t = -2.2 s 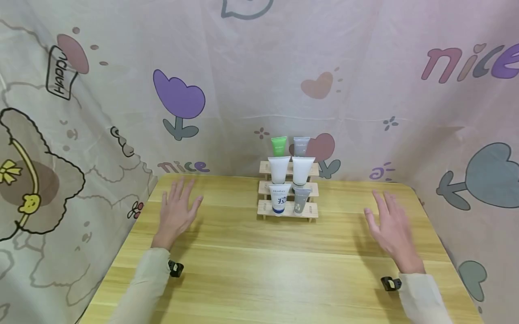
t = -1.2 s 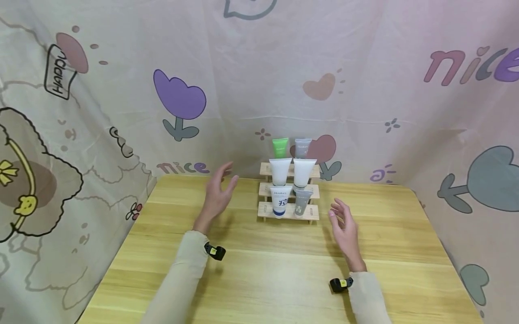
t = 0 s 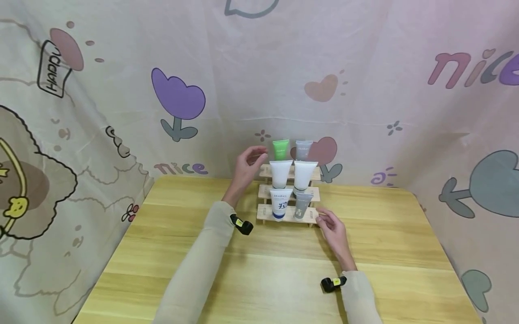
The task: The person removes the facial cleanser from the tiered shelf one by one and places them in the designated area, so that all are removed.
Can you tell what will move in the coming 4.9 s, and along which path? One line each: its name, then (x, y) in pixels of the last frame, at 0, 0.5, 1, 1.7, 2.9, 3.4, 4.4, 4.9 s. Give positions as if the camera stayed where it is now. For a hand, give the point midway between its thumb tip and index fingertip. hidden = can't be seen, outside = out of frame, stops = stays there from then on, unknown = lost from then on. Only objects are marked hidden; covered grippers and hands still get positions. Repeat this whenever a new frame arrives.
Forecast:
green cleanser tube with white cap: (281, 152) (281, 152) (282, 152) (275, 151) (255, 169) (249, 179) (240, 197) (239, 199)
left hand: (260, 151) (271, 146) (274, 150) (268, 148) (248, 162) (241, 173) (231, 193) (231, 195)

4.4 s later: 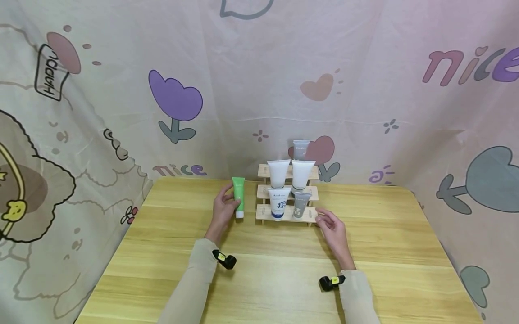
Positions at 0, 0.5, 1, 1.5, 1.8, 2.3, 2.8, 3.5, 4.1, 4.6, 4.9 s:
left hand: (230, 193) (230, 196) (233, 197) (233, 197) (233, 197) (233, 199) (232, 198) (240, 173) (260, 152) (283, 142) (288, 142)

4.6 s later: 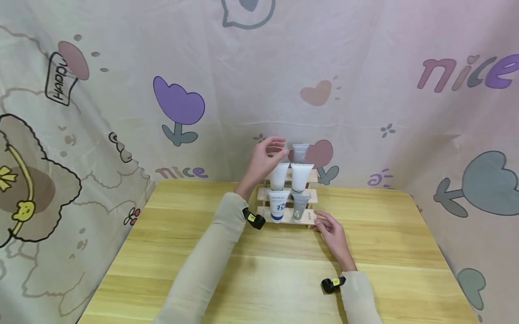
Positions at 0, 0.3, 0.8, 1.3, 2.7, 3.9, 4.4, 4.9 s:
gray cleanser tube with white cap: (300, 156) (300, 156) (300, 156) (300, 155) (271, 141) (242, 173) (236, 181) (231, 189)
left hand: (282, 146) (288, 145) (290, 148) (291, 150) (260, 129) (233, 159) (226, 170) (220, 184)

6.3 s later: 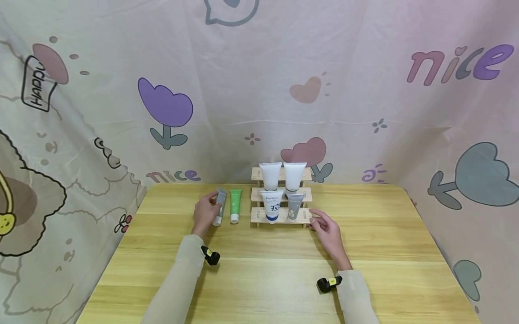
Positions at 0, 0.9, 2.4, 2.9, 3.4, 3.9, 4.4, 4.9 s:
white cleanser tube with green cap: (271, 179) (271, 179) (271, 179) (271, 179) (270, 179) (269, 178) (259, 180) (251, 192)
left hand: (211, 199) (208, 200) (246, 177) (259, 173) (262, 175) (262, 176) (252, 173) (244, 183)

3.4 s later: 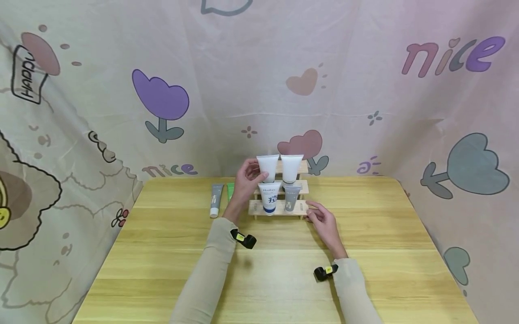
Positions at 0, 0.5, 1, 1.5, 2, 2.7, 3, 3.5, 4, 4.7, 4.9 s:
white cleanser tube with green cap: (268, 172) (267, 171) (256, 173) (249, 185) (244, 193) (234, 198) (226, 199) (213, 201) (202, 201) stops
left hand: (260, 168) (260, 168) (249, 166) (241, 176) (236, 186) (223, 194) (215, 196) (202, 197) (189, 197) stops

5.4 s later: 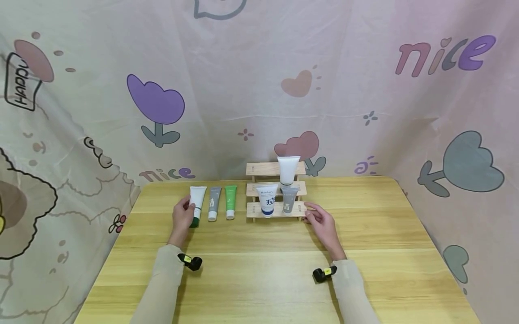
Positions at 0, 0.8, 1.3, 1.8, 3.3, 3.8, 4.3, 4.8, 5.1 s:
white cleanser tube with green cap: (287, 174) (287, 174) (287, 174) (287, 174) (289, 173) (288, 174) (284, 165) (255, 151) (236, 165)
left hand: (182, 201) (186, 194) (205, 189) (232, 181) (278, 163) (280, 165) (272, 154) (236, 136) (216, 148)

